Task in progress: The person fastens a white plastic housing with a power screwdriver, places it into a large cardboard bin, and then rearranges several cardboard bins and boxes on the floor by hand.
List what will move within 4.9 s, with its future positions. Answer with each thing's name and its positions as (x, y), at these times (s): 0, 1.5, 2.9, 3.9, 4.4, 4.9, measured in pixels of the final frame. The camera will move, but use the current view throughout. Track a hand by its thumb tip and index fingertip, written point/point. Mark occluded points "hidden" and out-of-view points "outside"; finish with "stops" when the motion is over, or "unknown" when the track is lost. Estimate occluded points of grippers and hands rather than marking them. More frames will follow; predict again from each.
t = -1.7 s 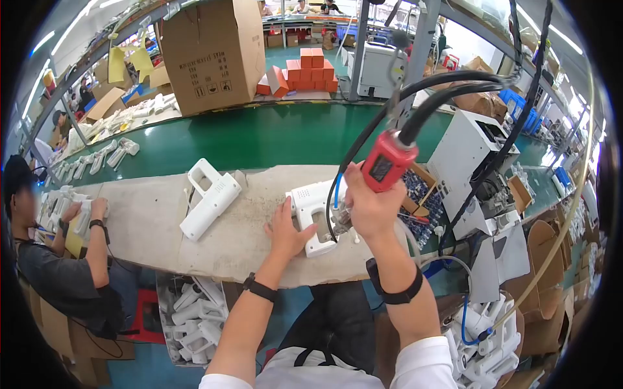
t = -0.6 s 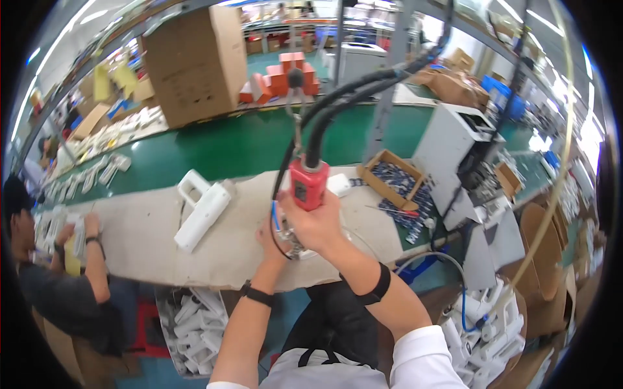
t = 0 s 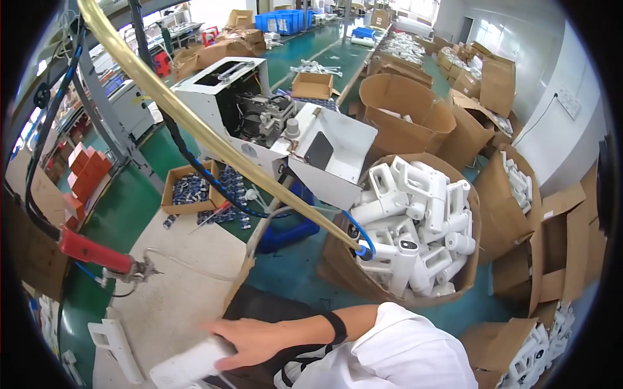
red power screwdriver: (99, 255) (99, 255) (115, 237) (122, 263) (92, 248) (106, 260)
white plastic housing: (117, 349) (117, 349) (172, 319) (174, 323) (184, 307) (189, 302)
left hand: outside (149, 368)/(118, 362) (192, 293)/(181, 294) (194, 303)/(164, 289) (192, 312)/(166, 304) (195, 308)/(171, 301)
right hand: (222, 358)/(210, 332) (211, 352)/(191, 327) (96, 254)/(103, 255) (106, 279)/(113, 278) (75, 266)/(82, 268) (91, 273)/(100, 275)

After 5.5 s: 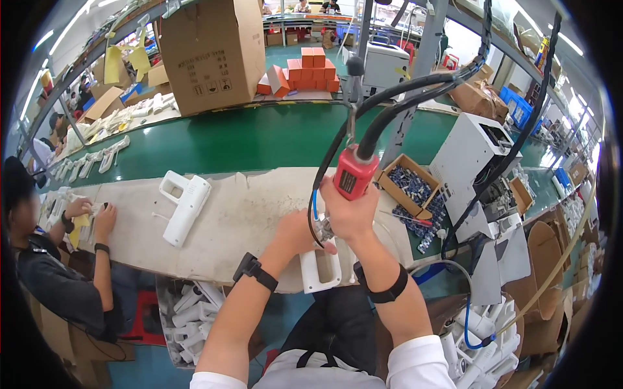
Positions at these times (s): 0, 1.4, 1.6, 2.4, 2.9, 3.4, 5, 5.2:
red power screwdriver: (351, 182) (347, 164) (329, 170) (342, 169) (391, 172) (372, 185) (441, 200) (441, 200)
white plastic housing: (324, 244) (330, 239) (331, 238) (333, 237) (325, 224) (318, 213) (293, 300) (347, 327)
left hand: (334, 253)/(319, 217) (320, 246)/(293, 220) (323, 254)/(294, 220) (323, 253)/(296, 219) (324, 243)/(300, 212) (316, 232)/(292, 203) (232, 309)/(219, 267) (280, 339)/(282, 288)
right hand: (324, 179)/(328, 182) (310, 158)/(311, 161) (298, 166)/(300, 171) (313, 168)/(316, 175) (351, 165)/(353, 170) (346, 181)/(348, 186) (342, 333)/(356, 294) (374, 370)/(370, 335)

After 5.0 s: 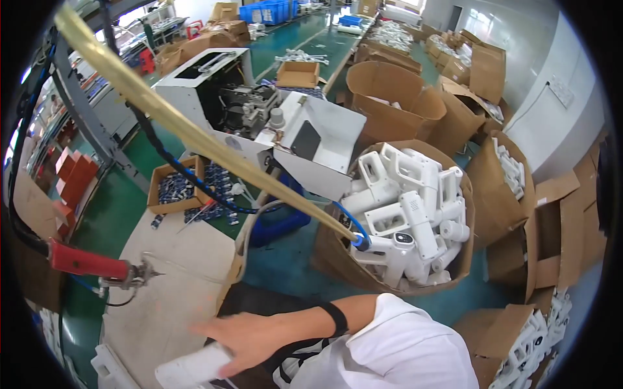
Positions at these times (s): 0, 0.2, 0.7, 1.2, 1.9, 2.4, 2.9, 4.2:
red power screwdriver: (92, 265) (92, 265) (92, 265) (92, 265) (92, 265) (92, 257) (92, 247) (98, 266)
white plastic housing: (195, 369) (237, 352) (463, 235) (459, 247) hidden hidden hidden hidden
white plastic housing: (112, 370) (112, 370) (112, 370) (112, 370) (112, 370) (142, 352) (168, 323) (167, 327)
left hand: outside outside/(184, 366) (221, 377)/(202, 344) (222, 367)/(208, 337) (142, 381)/(119, 378) (167, 348)/(138, 341) (189, 302)/(168, 294) (185, 298)/(162, 291)
right hand: (228, 368)/(198, 334) (297, 361)/(263, 337) (486, 258)/(471, 253) (454, 263)/(453, 266) (141, 322)/(110, 280) (92, 270)/(94, 255) (88, 255)/(94, 253) (98, 269)/(104, 269)

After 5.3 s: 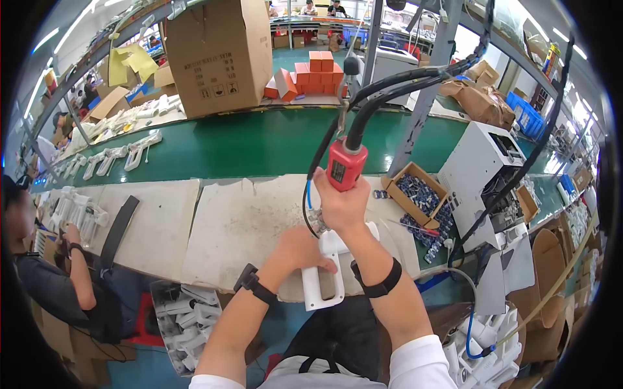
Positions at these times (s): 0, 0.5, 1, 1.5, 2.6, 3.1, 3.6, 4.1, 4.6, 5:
red power screwdriver: (342, 174) (384, 180) (391, 188) (327, 162) (304, 192) (348, 178) (346, 189) (410, 194) (388, 200) (343, 208)
white plastic housing: (327, 255) (329, 251) (331, 248) (335, 248) (335, 239) (333, 244) (338, 244) (325, 219) (322, 221) (315, 225)
left hand: (332, 271)/(313, 235) (335, 259)/(318, 227) (323, 262)/(306, 228) (326, 262)/(302, 232) (326, 260)/(306, 230) (325, 260)/(295, 224) (331, 264)/(304, 230) (320, 241)/(292, 211) (318, 243)/(293, 213) (309, 247)/(293, 214)
right hand: (319, 168)/(324, 174) (349, 176)/(351, 181) (352, 181)/(354, 186) (302, 157)/(305, 167) (283, 189)/(288, 190) (317, 176)/(320, 184) (315, 184)/(318, 191) (369, 186)/(372, 190) (352, 192)/(354, 197) (308, 205)/(310, 206)

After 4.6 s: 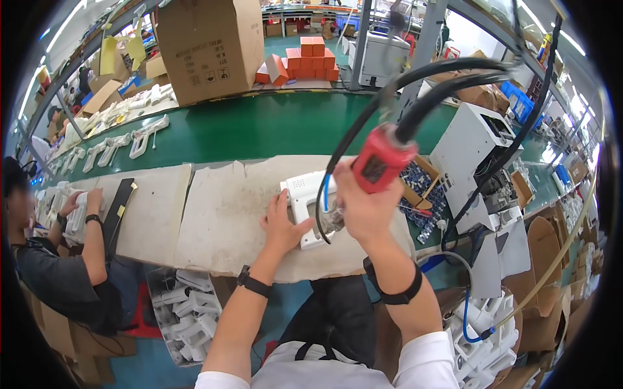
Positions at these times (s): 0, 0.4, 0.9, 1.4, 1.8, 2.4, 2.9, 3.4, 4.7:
red power screwdriver: (375, 168) (331, 172) (462, 170) (580, 254) stops
white plastic housing: (313, 200) (307, 205) (298, 198) (305, 295) (433, 387) (498, 380) outside stops
left hand: (310, 223)/(284, 193) (300, 227)/(284, 193) (274, 228)/(269, 207) (283, 326)/(277, 276) (349, 364)/(381, 328) (360, 341)/(375, 311) (339, 302)/(348, 280) (334, 264)/(327, 248) (356, 316)/(357, 296)
right hand: (339, 163)/(341, 169) (293, 175)/(296, 177) (285, 175)/(316, 137) (360, 342)/(357, 308) outside/(470, 387) outside (494, 380)/(488, 380) (419, 384)/(415, 383) outside

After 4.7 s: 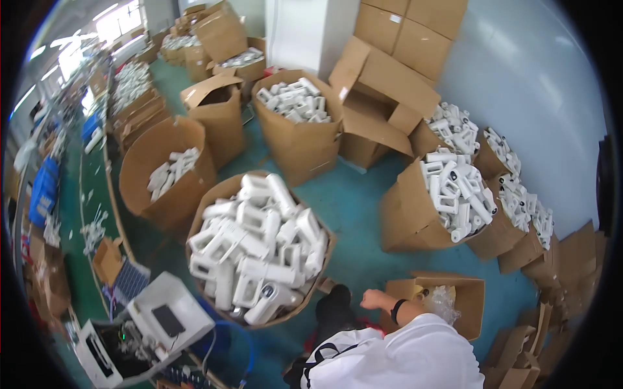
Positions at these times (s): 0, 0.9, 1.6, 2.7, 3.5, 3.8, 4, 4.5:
left hand: outside (311, 304)/(304, 301) (366, 242)/(359, 242) (321, 182)/(316, 188) (293, 172)/(292, 178) (261, 168)/(260, 173) (252, 170)/(252, 176) (252, 168)/(254, 174)
right hand: (360, 305)/(364, 303) (394, 309)/(395, 313) (432, 249)/(430, 250) (374, 141)/(374, 143) (296, 107)/(297, 109) (265, 107)/(267, 108) (251, 108)/(252, 108) (226, 114)/(228, 113)

